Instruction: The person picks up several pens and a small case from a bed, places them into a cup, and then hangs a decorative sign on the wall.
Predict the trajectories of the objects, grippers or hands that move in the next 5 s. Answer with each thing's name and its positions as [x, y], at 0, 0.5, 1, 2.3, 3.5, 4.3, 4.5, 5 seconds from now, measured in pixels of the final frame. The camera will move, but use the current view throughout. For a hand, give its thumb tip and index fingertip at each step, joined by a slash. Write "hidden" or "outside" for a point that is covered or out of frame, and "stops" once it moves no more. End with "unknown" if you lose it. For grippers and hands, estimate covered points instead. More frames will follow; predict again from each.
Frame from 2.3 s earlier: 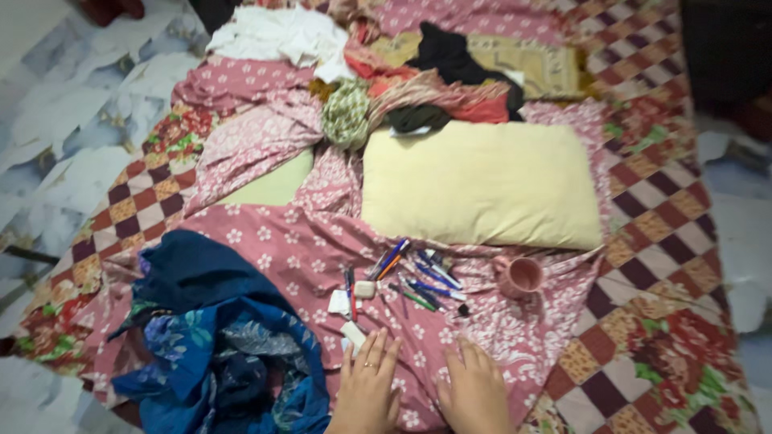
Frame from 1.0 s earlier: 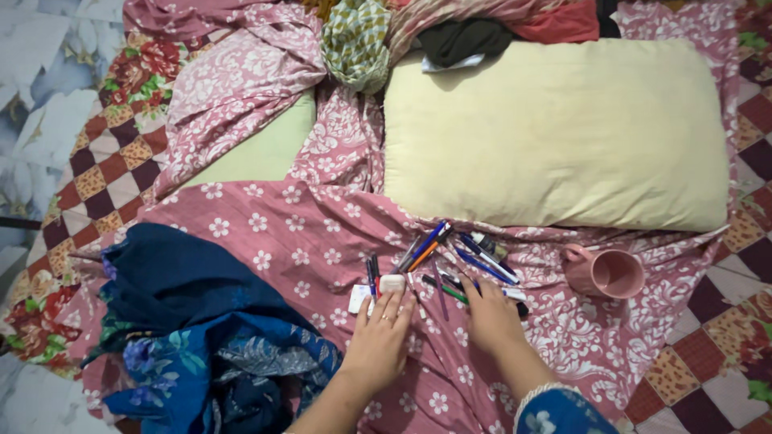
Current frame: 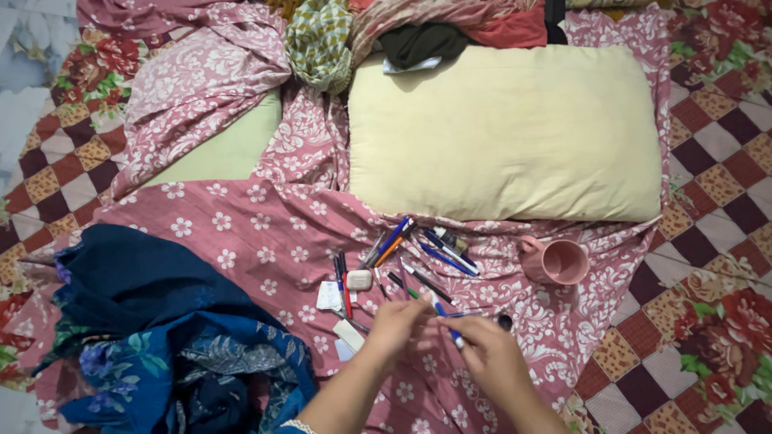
pink mug: [558, 262] [558, 262] [563, 264] [536, 283] stops
blue pen with white cap: [448, 322] [423, 304] [418, 299] [476, 311] [544, 288] [532, 269] stops
clear blue pen: [464, 315] [464, 315] [464, 315] [464, 315] [464, 315] [464, 315] [472, 297] [449, 305]
left hand: [425, 298]/[433, 313] [423, 297]/[423, 286] [416, 292]/[418, 279] [478, 304]/[487, 295] [445, 312]/[450, 282] [452, 325]/[456, 299] [442, 331]/[448, 309] [437, 319]/[435, 313]
right hand: [461, 344]/[443, 321] [482, 328]/[477, 292] [541, 279]/[586, 239] [478, 297]/[485, 274] [536, 287]/[541, 274] [532, 304]/[541, 278] [528, 313]/[532, 292] [501, 338]/[501, 322]

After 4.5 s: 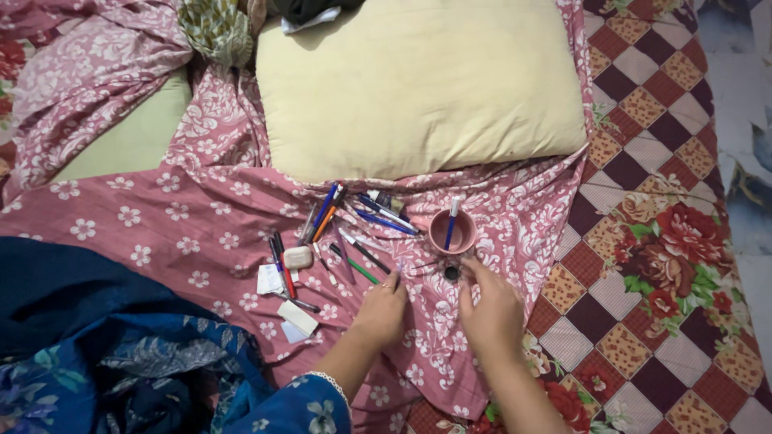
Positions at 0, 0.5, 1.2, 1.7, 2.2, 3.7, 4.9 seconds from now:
clear blue pen: [408, 272] [380, 284] [386, 305] [409, 283] [430, 257] hidden hidden
purple pen: [345, 258] [345, 258] hidden hidden hidden [396, 278] [448, 238]
left hand: [395, 314]/[400, 291] [387, 302]/[386, 296] [383, 320]/[385, 293] [362, 311]/[356, 279] [365, 304]/[358, 284] [380, 307]/[390, 307] [337, 243]/[338, 231]
right hand: [465, 283]/[468, 262] [445, 310]/[444, 295] [408, 311]/[410, 301] [444, 293]/[447, 279] [479, 266]/[484, 255] [407, 254]/[420, 235] [456, 241]/[462, 228]

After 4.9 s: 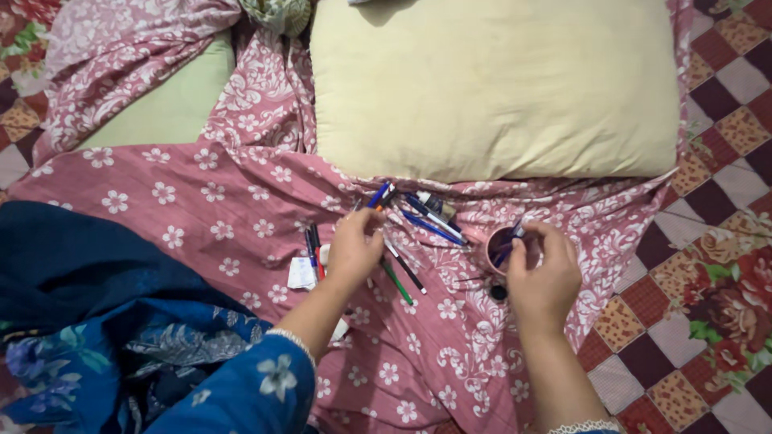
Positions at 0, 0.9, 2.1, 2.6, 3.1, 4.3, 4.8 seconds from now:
blue pen with gray cap: [378, 197] [384, 221] [467, 238] [514, 255] [514, 255] hidden hidden
green pen with black cap: [397, 281] [397, 281] [397, 281] [397, 281] hidden [495, 257] [516, 256]
left hand: [379, 231]/[380, 219] [380, 237]/[376, 228] [422, 252]/[421, 242] [399, 249]/[397, 235] [389, 274]/[386, 256] [414, 280]/[413, 264] [410, 283]/[407, 265]
right hand: [518, 242]/[526, 229] [433, 272]/[428, 262] [486, 247]/[510, 218] [516, 253]/[524, 231] [403, 280]/[396, 263] [501, 252]/[518, 218] [540, 260]/[547, 243]

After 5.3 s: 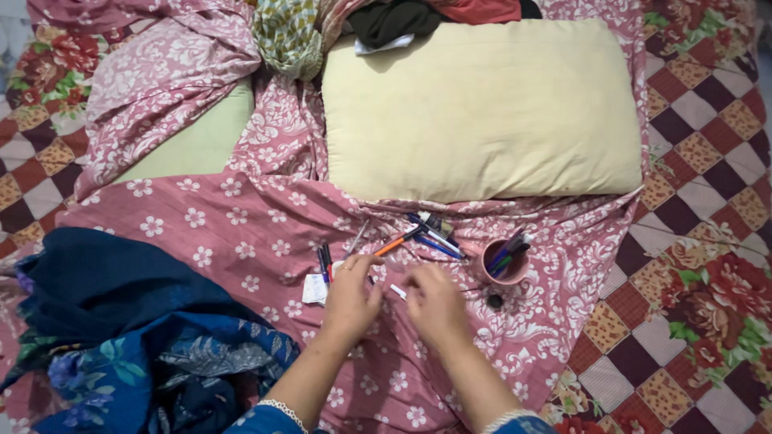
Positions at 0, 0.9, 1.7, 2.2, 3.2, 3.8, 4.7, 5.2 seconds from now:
white earbud case: [338, 268] [338, 268] [353, 280] [406, 303] [445, 304] [456, 314] [509, 289] [484, 272]
left hand: [379, 284]/[379, 262] [330, 314]/[329, 272] [356, 286]/[346, 276] [384, 316]/[392, 300] [441, 317]/[442, 293] [444, 322]/[452, 295] [443, 319]/[440, 291] [421, 314]/[417, 296]
right hand: [411, 289]/[409, 280] [384, 294]/[374, 272] [374, 284]/[379, 273] [419, 306]/[422, 287] [455, 320]/[459, 298] [482, 319]/[470, 306] [504, 300]/[522, 293] [488, 274]/[499, 260]

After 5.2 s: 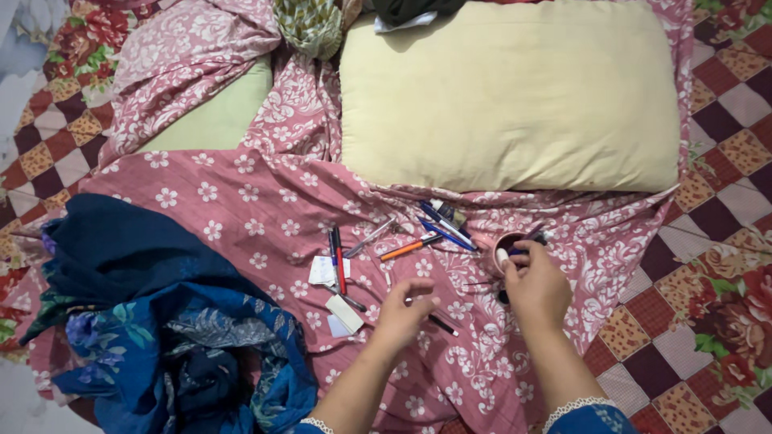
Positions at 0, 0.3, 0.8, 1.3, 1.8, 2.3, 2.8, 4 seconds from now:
orange pen with black cap: [408, 247] [408, 247] [413, 259] [415, 253] [496, 262] [492, 245] [504, 255] [504, 255]
clear pen with white cap: hidden hidden [410, 229] [421, 288] [426, 278] [443, 279] [455, 264] [522, 260]
black pen with white cap: [437, 321] [437, 321] [437, 321] [437, 321] [437, 321] [437, 321] [437, 321] [417, 303]
left hand: [438, 299]/[433, 282] [420, 293]/[416, 276] [406, 268]/[401, 255] [411, 263]/[415, 262] [425, 269]/[426, 275] [443, 275]/[447, 271] [452, 261]/[456, 263] [389, 293]/[388, 280]
right hand: [507, 260]/[518, 246] [473, 269]/[474, 256] [435, 255]/[432, 250] [423, 277]/[421, 272] [501, 268]/[511, 260] [472, 255]/[474, 242] [464, 280]/[467, 267] [440, 298]/[438, 289]

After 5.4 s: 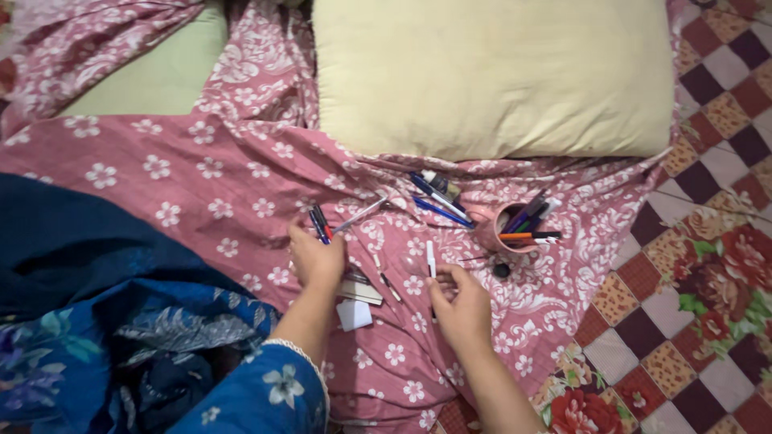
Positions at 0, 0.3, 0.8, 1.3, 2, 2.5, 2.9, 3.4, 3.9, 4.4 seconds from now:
black pen with white cap: [432, 277] [439, 269] [464, 258] [580, 244] [579, 277] [579, 277] [579, 277] [579, 277] [579, 277] hidden
red and dark blue pen pair: [321, 225] [347, 211] [390, 215] [443, 225] [500, 329] [505, 367] [491, 379] [489, 382] [464, 350] [464, 355]
clear gray pen: [359, 215] [359, 215] [372, 205] [411, 212] [432, 236] [449, 245] [463, 252] [480, 261] [517, 290] [511, 251]
left hand: [338, 235]/[296, 219] [347, 220]/[335, 219] [375, 229]/[371, 217] [411, 247]/[413, 229] [442, 261]/[457, 253] [447, 279]/[461, 268] [450, 284]/[464, 276] [462, 291]/[477, 285] [444, 280]/[453, 272] [445, 282]/[454, 277]
right hand: [430, 280]/[436, 271] [434, 276]/[441, 266] [455, 267]/[461, 256] [534, 247]/[569, 222] [531, 275]/[578, 231] [510, 285]/[560, 247] [508, 265]/[549, 211] [492, 274]/[480, 252] [554, 265]/[551, 262] [525, 249]/[530, 240]

